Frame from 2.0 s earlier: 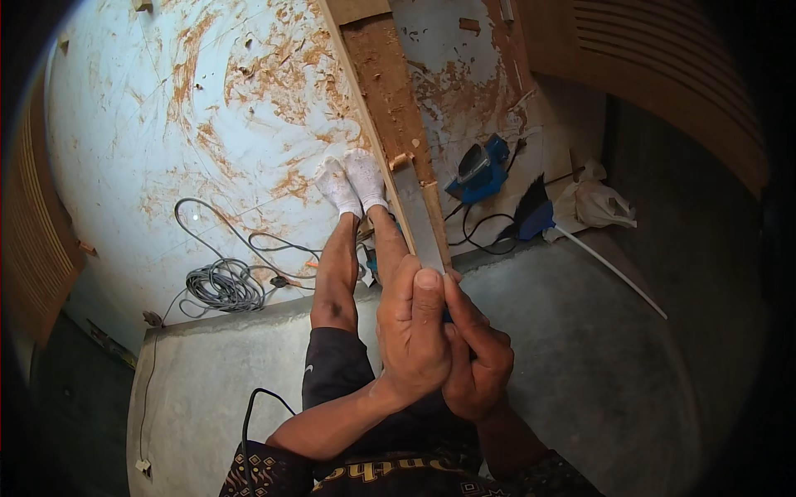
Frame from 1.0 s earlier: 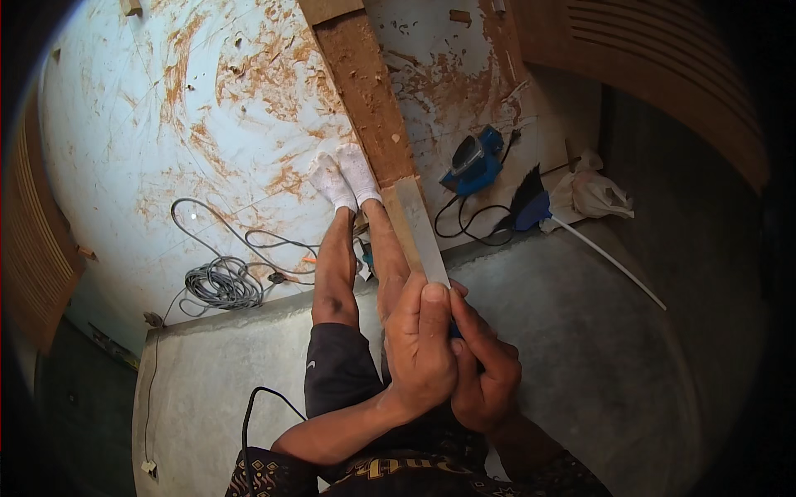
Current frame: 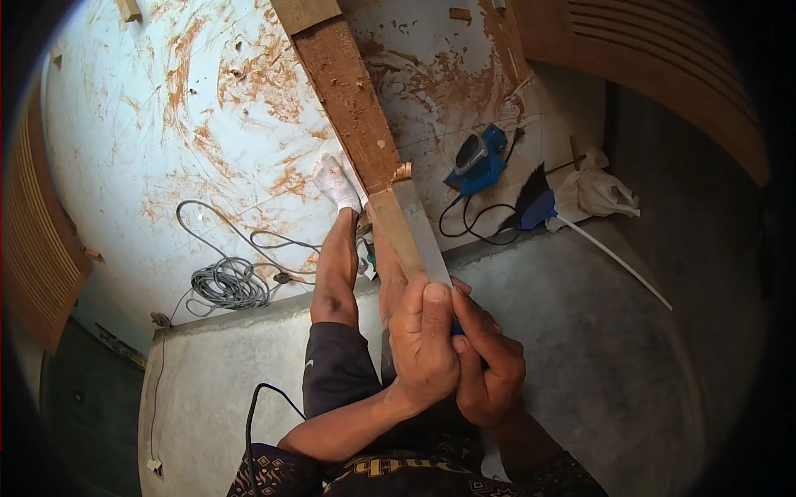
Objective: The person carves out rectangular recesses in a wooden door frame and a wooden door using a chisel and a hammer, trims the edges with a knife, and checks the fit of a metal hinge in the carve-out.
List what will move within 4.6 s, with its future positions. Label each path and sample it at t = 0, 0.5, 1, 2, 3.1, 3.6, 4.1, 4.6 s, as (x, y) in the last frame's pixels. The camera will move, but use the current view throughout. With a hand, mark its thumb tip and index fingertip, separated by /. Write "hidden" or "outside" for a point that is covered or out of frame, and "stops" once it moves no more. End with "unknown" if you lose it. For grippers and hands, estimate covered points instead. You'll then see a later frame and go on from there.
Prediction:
left hand: (430, 287)/(463, 292) (429, 288)/(456, 296) (437, 292)/(461, 293) (438, 289)/(458, 290) (430, 297)/(464, 301) (421, 291)/(445, 292) (419, 293)/(449, 294) (417, 284)/(445, 286)
right hand: (459, 339)/(455, 292) (456, 341)/(450, 293) (459, 340)/(455, 295) (458, 340)/(451, 295) (458, 359)/(452, 306) (448, 341)/(441, 298) (447, 343)/(442, 296) (448, 333)/(442, 287)

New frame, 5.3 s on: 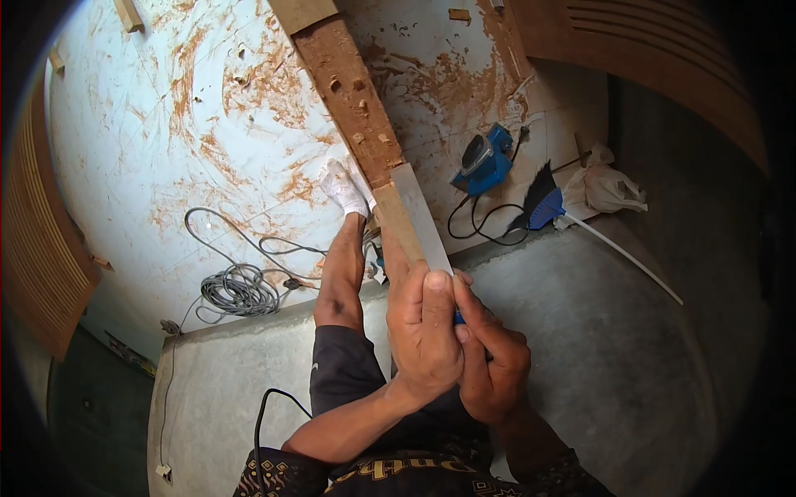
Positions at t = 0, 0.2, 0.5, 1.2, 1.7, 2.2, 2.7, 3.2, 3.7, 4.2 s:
blue-handled chisel: (438, 260) (436, 257) (436, 251) (434, 241) (433, 220) (437, 265) (439, 268) (410, 221) (433, 272) (424, 249)
left hand: (435, 272)/(460, 278) (438, 270)/(459, 274) (448, 259)/(458, 263) (437, 259)/(450, 259) (441, 226)/(450, 231) (430, 283)/(458, 284) (431, 286)/(462, 288) (411, 241)/(444, 247) (423, 289)/(457, 295) (432, 264)/(442, 258)
right hand: (468, 325)/(458, 274) (462, 324)/(455, 275) (462, 316)/(453, 267) (460, 309)/(452, 257) (464, 292)/(456, 238) (463, 336)/(456, 288) (461, 340)/(455, 291) (441, 301)/(432, 249) (456, 343)/(450, 294) (447, 313)/(440, 263)

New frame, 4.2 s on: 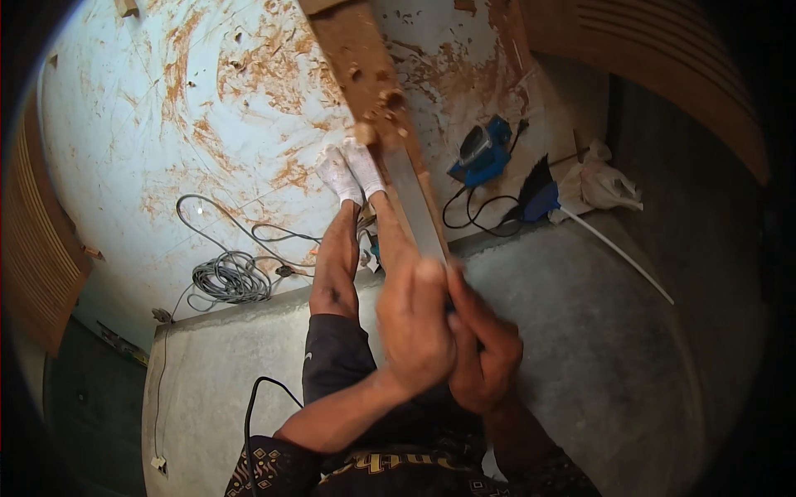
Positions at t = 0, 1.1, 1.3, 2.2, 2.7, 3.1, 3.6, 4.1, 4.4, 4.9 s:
blue-handled chisel: (429, 247) (423, 253) (419, 172) (424, 249) (436, 243) (419, 229) (411, 216) (419, 232) stops
left hand: (439, 265)/(448, 257) (422, 267)/(437, 265) (432, 218)/(435, 223) (418, 266)/(451, 272) (427, 263)/(447, 266) (410, 245)/(437, 256) (404, 226)/(430, 234) (414, 254)/(449, 265) (419, 250)/(447, 261) (423, 247)/(435, 251)
right hand: (452, 313)/(446, 262) (447, 321)/(440, 269) (447, 275)/(440, 215) (448, 324)/(441, 273) (458, 318)/(454, 270) (446, 311)/(441, 259) (442, 301)/(435, 248) (456, 314)/(444, 256) (449, 318)/(440, 264) (446, 310)/(438, 256)

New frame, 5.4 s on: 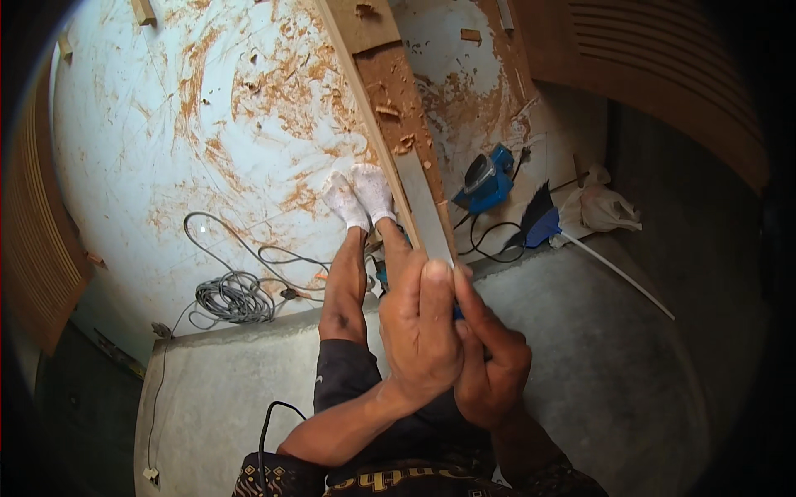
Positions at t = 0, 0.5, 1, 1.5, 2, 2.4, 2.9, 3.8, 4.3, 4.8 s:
blue-handled chisel: (437, 248) (436, 234) (427, 218) (447, 235) (434, 225) (428, 220) (418, 209) (409, 176) (462, 224) (544, 275)
left hand: (438, 261)/(464, 270) (427, 252)/(452, 262) (423, 238)/(447, 255) (443, 245)/(459, 253) (427, 244)/(454, 255) (424, 234)/(460, 255) (417, 218)/(442, 244) (403, 189)/(447, 222) (394, 185)/(381, 190) (353, 49)/(325, 37)
right hand: (467, 323)/(457, 271) (465, 316)/(454, 261) (463, 304)/(452, 248) (472, 310)/(464, 255) (473, 310)/(458, 251) (463, 305)/(452, 244) (452, 289)/(443, 229) (448, 273)/(436, 210) (483, 266)/(471, 208) (540, 305)/(544, 267)

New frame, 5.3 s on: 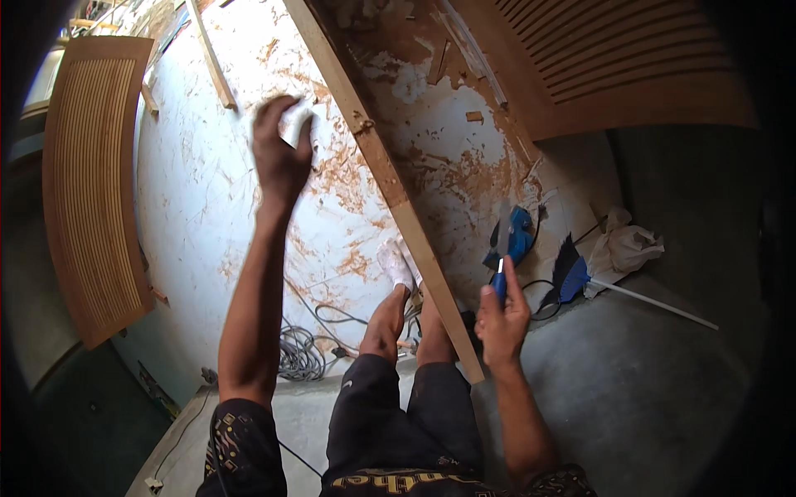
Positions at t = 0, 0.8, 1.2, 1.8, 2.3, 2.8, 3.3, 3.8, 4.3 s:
blue-handled chisel: (501, 261) (489, 258) (483, 257) (502, 245) (504, 75) (454, 44) (476, 36) (483, 19) outside
left hand: (308, 117)/(289, 92) (400, 221)/(395, 180) (415, 255)/(381, 210) (438, 229)/(404, 195) (435, 222)/(394, 199) (418, 237)/(384, 239) (431, 219)/(403, 236) (419, 184)/(393, 211) (360, 218)/(382, 230)
right hand: (483, 290)/(500, 261) (423, 291)/(486, 259) (428, 293)/(490, 257) (460, 283)/(509, 254) (469, 109)/(487, 111) (439, 68)/(455, 69) (469, 58)/(482, 57) (487, 39)/(495, 33) outside

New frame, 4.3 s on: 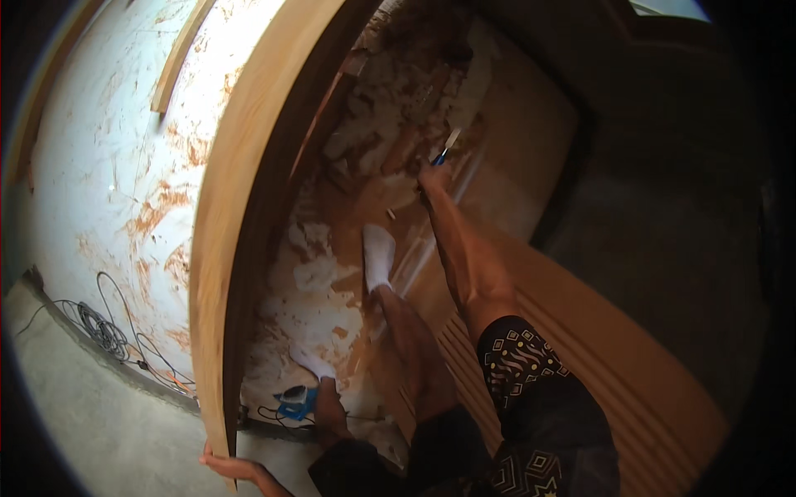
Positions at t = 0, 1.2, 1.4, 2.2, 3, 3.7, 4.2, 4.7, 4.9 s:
blue-handled chisel: (445, 150) (438, 275) (360, 418) (266, 441) (257, 433) (252, 444) (335, 436) (360, 299) (366, 271)
metal door hinge: hidden (369, 317) (313, 438) (244, 432) (239, 427) (231, 440) (281, 450) (341, 331) (348, 306)
left hand: (201, 454)/(209, 439) (234, 437)/(214, 430) (244, 450)/(224, 439) (232, 448)/(226, 442) (225, 444)/(221, 438) (223, 446)/(221, 441) (239, 452)/(222, 444) (224, 454)/(218, 442) (221, 461)/(216, 453)
right hand: (420, 154)/(434, 156) (400, 303)/(416, 282) (333, 426)/(351, 407) (243, 444)/(259, 435) (221, 429)/(235, 412) (220, 432)/(232, 416) (301, 422)/(323, 413) (357, 304)/(366, 300) (356, 282)/(366, 276)

